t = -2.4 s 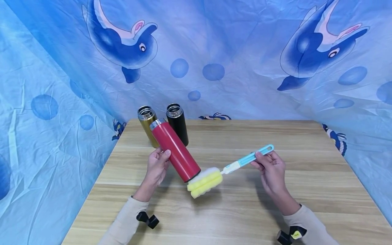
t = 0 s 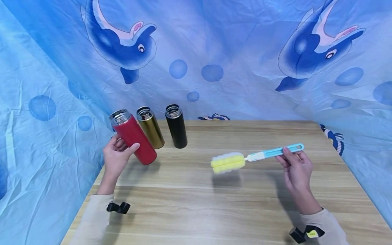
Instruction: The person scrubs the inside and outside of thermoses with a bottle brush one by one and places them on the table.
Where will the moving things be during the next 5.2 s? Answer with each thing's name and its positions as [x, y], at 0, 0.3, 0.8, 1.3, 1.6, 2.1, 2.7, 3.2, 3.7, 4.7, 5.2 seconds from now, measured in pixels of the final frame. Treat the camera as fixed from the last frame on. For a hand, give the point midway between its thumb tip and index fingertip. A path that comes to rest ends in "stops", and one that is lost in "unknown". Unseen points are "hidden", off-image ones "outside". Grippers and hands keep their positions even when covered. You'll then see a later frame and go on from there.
red thermos: [134, 138] [129, 136] [124, 131] stops
left hand: [127, 137] [122, 136] [118, 132] [119, 130] [119, 130] [119, 130] [120, 130] [119, 129] [111, 130] [143, 130] [147, 128]

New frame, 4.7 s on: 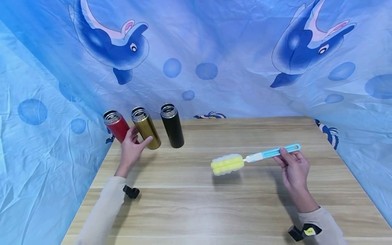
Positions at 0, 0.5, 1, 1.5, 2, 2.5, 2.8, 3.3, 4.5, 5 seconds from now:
gold thermos: [146, 129] [146, 129] [146, 132] [147, 138] [152, 141] [165, 148] [168, 149] [175, 151] [182, 154] [185, 155]
yellow sponge bottle brush with blue handle: [254, 158] [255, 159] [254, 158] [255, 152] [257, 142] [259, 132] [258, 127] [251, 122] [243, 124] [240, 124]
left hand: [138, 131] [142, 129] [143, 133] [143, 137] [149, 143] [161, 150] [164, 152] [170, 154] [178, 157] [180, 159]
right hand: [282, 150] [283, 150] [282, 149] [284, 143] [287, 131] [291, 121] [292, 116] [285, 110] [272, 107] [269, 106]

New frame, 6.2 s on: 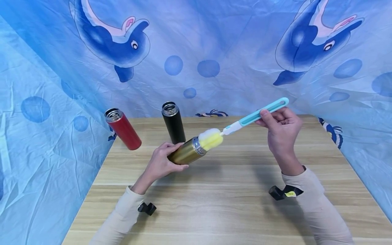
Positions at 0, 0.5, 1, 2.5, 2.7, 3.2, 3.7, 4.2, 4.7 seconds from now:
yellow sponge bottle brush with blue handle: [234, 127] [230, 129] [227, 131] [225, 132] [224, 132] [223, 132] [220, 135] stops
right hand: [262, 109] [257, 112] [253, 114] [250, 115] [249, 115] [248, 115] [244, 118] [244, 119] [242, 121]

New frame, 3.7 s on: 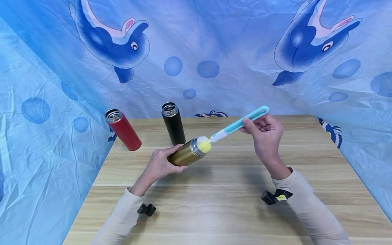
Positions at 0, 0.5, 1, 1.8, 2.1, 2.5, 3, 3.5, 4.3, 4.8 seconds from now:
yellow sponge bottle brush with blue handle: [219, 135] [219, 136] [217, 137] [214, 140] [213, 141] [206, 147] [202, 150] stops
right hand: [243, 118] [243, 119] [241, 121] [237, 125] [236, 126] [228, 133] [223, 136] [219, 138] stops

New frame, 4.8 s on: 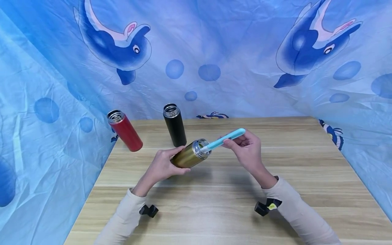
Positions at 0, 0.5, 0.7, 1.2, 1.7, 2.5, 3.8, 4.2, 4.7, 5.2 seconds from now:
yellow sponge bottle brush with blue handle: [203, 150] [207, 147] [207, 148] [210, 143] [210, 142] [204, 146] [201, 150] [205, 149] [208, 147] [210, 141]
right hand: [223, 138] [229, 134] [229, 134] [231, 130] [231, 127] [225, 132] [220, 139] [225, 136] [229, 133] [233, 128]

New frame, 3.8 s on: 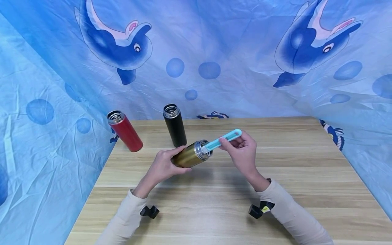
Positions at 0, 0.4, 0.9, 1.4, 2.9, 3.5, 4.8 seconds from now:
gold thermos: [191, 155] [191, 156] [190, 157] [188, 153] [187, 153] [185, 153] [179, 152]
yellow sponge bottle brush with blue handle: [201, 150] [205, 149] [208, 147] [210, 141] [216, 138] [221, 135] [222, 133]
left hand: [185, 160] [184, 160] [183, 161] [182, 157] [181, 158] [180, 158] [175, 155]
right hand: [221, 139] [225, 136] [229, 133] [233, 128] [242, 125] [248, 121] [252, 120]

